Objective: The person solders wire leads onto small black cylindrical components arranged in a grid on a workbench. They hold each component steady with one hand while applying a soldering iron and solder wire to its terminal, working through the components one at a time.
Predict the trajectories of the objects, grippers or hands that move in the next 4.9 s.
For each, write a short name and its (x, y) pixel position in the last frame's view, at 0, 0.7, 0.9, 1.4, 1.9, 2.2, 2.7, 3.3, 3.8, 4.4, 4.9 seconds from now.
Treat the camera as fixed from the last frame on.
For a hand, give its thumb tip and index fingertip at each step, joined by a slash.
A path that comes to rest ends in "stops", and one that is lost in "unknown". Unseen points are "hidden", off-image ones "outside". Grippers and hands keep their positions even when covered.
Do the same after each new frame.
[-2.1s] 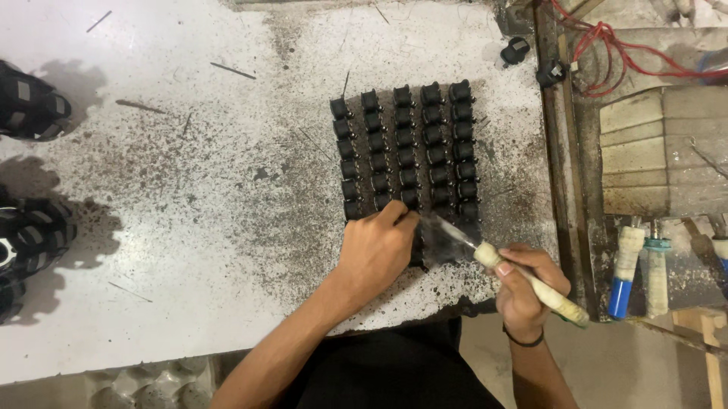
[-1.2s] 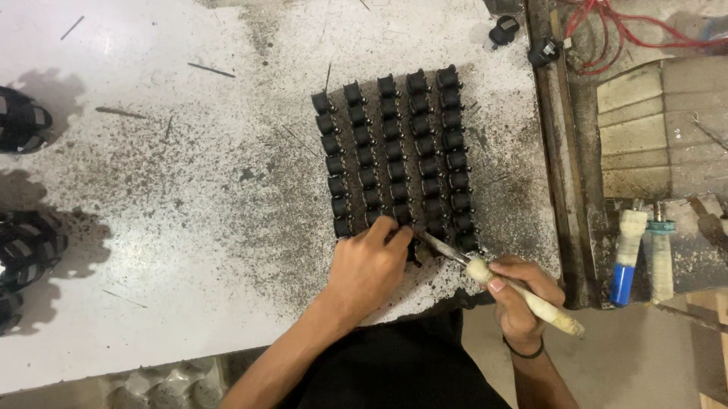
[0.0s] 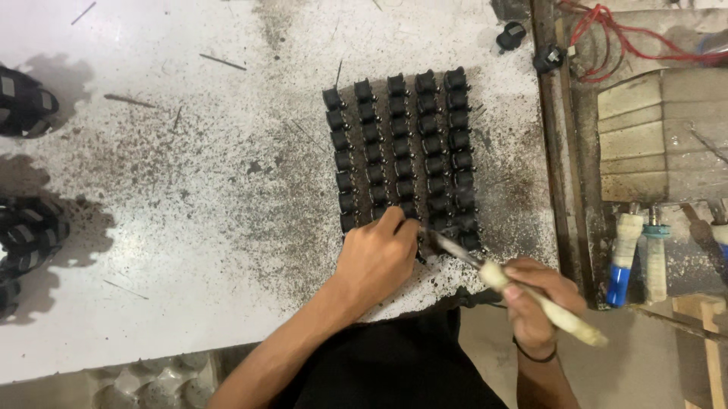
soldering iron with cream taped handle: (512, 287) (499, 306) (501, 306) (499, 313) (501, 310) (503, 312) (525, 314) (527, 303) (524, 309) (544, 297) (517, 288)
thin solder wire: (422, 228) (418, 253) (418, 252) (419, 252) (419, 249) (421, 250) (446, 249) (447, 250) (446, 248) (473, 248) (444, 230)
left hand: (409, 236)/(410, 228) (406, 270)/(410, 253) (406, 272)/(412, 253) (407, 268)/(412, 250) (405, 266)/(410, 251) (411, 276)/(412, 247) (425, 266)/(441, 240) (433, 272)/(440, 251) (432, 263)/(440, 248) (433, 268)/(459, 237) (421, 248)/(435, 227)
right hand: (510, 285)/(512, 274) (501, 305)/(501, 292) (504, 304)/(502, 292) (506, 311)/(507, 299) (502, 310)/(503, 296) (505, 309)/(506, 297) (527, 313)/(530, 299) (531, 299)/(527, 291) (531, 308)/(530, 298) (548, 297)/(552, 286) (518, 286)/(519, 272)

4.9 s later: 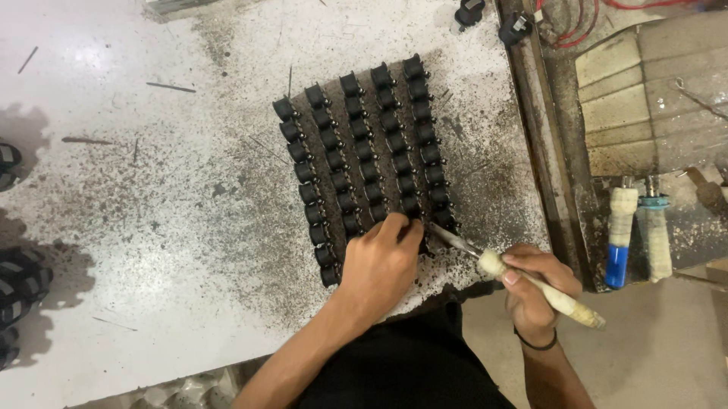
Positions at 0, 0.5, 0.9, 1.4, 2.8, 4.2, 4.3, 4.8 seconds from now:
soldering iron with cream taped handle: (511, 275) (509, 271) (510, 269) (536, 245) (505, 241) (496, 227) stops
thin solder wire: (425, 225) (426, 223) (423, 219) (425, 214) (417, 196) (416, 178) (416, 180) (415, 172)
left hand: (404, 247)/(415, 223) (411, 242)/(418, 224) (410, 236)/(417, 222) (386, 250)/(402, 223) (402, 210)/(410, 200) (397, 197)/(405, 183) (399, 196)/(404, 187) (399, 189)/(403, 179)
right hand: (511, 273)/(511, 258) (507, 271)/(508, 258) (510, 269)/(510, 255) (541, 243)/(541, 229) (507, 240)/(504, 229) (500, 223)/(499, 213) stops

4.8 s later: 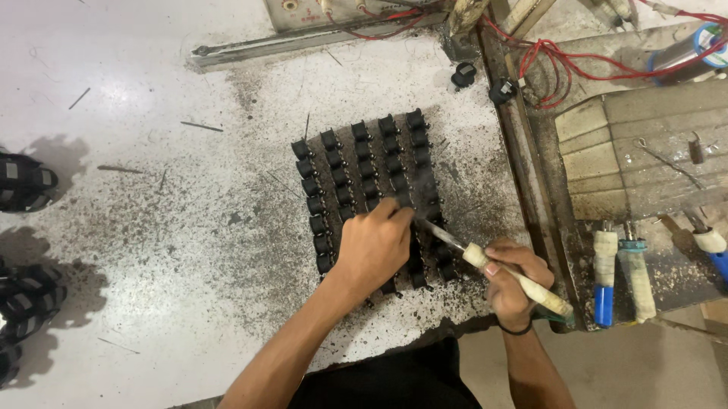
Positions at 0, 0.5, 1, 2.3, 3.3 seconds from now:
soldering iron with cream taped handle: (491, 266) (495, 252) (512, 248) (496, 238) (500, 237)
thin solder wire: (415, 212) (421, 176) (412, 202) stops
left hand: (400, 227)/(405, 218) (397, 202)/(403, 187) (397, 217)/(400, 202) (402, 212)/(404, 205) (401, 207)/(405, 201)
right hand: (496, 265)/(494, 256) (498, 252)/(497, 244) (514, 244)/(515, 234) (501, 237)/(499, 227) (506, 236)/(503, 226)

